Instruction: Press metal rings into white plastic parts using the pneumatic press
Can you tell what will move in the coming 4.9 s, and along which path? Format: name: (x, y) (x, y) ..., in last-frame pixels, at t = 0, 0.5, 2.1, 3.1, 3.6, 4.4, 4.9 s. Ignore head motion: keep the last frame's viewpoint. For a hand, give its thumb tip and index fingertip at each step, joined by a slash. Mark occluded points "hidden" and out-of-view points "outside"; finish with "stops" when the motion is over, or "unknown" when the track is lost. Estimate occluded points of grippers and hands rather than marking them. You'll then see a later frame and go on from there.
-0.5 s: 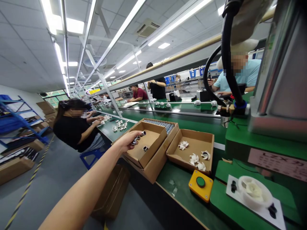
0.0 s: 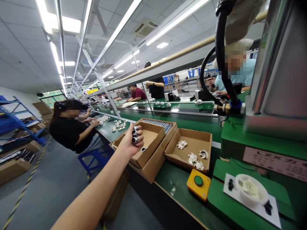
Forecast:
bunch of metal rings: (136, 135) (202, 180) hidden (201, 182) (194, 182) hidden hidden
left hand: (135, 124)/(140, 128) (192, 161)/(201, 165) (194, 180)/(196, 176) (205, 170)/(209, 173) (201, 178)/(203, 178) (249, 172)/(250, 172) (248, 166)/(247, 170)

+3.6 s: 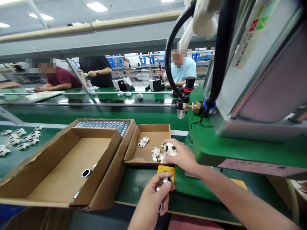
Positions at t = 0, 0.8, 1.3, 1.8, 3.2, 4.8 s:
bunch of metal rings: (164, 188) hidden hidden (185, 173) hidden hidden
left hand: (170, 181)/(171, 178) (204, 159)/(204, 157) (201, 152)/(200, 155) (187, 170)/(188, 180) (165, 180)/(166, 175) unknown

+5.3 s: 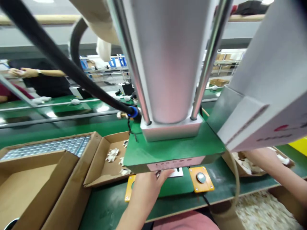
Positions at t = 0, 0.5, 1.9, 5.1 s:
bunch of metal rings: (158, 173) hidden hidden (165, 181)

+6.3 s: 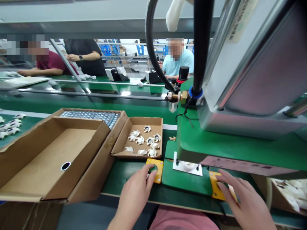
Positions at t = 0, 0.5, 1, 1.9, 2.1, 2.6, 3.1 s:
bunch of metal rings: hidden hidden (164, 175) hidden hidden (163, 164) hidden
left hand: (153, 172)/(154, 167) (158, 179)/(158, 172) (164, 165)/(171, 170) (196, 154)/(186, 157) (199, 155)/(188, 159) (169, 154)/(168, 159) (158, 165)/(160, 163)
right hand: (221, 189)/(219, 177) (225, 196)/(222, 185) (188, 156)/(180, 154) unknown

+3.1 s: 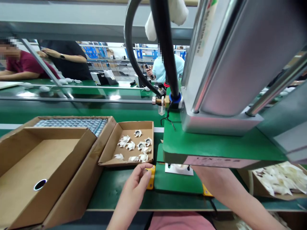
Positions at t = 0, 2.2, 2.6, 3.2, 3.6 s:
left hand: (150, 170)/(152, 168) (189, 154)/(181, 159) (186, 154)/(181, 157) (143, 165)/(142, 165) (143, 184)/(144, 175)

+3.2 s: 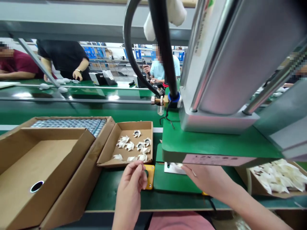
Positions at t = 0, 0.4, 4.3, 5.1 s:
left hand: (142, 166)/(141, 165) (142, 185)/(143, 176) (82, 161)/(83, 156) (5, 150)/(20, 149)
right hand: (187, 166)/(184, 163) (217, 185)/(211, 175) unknown

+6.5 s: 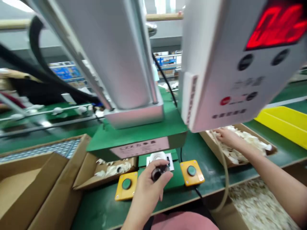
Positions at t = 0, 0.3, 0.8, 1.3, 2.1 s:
bunch of metal rings: (159, 172) (151, 167) (144, 156) (128, 206) (122, 212)
white plastic part: hidden hidden (217, 137) (155, 158) (157, 160)
left hand: (168, 170)/(165, 165) (161, 167)/(158, 159) (159, 152)/(152, 159) (132, 177)/(133, 182) (125, 185)/(128, 177)
right hand: (215, 135)/(212, 132) (217, 133)/(220, 133) (220, 137)/(221, 134) (158, 153)/(161, 154) (159, 157)/(162, 158)

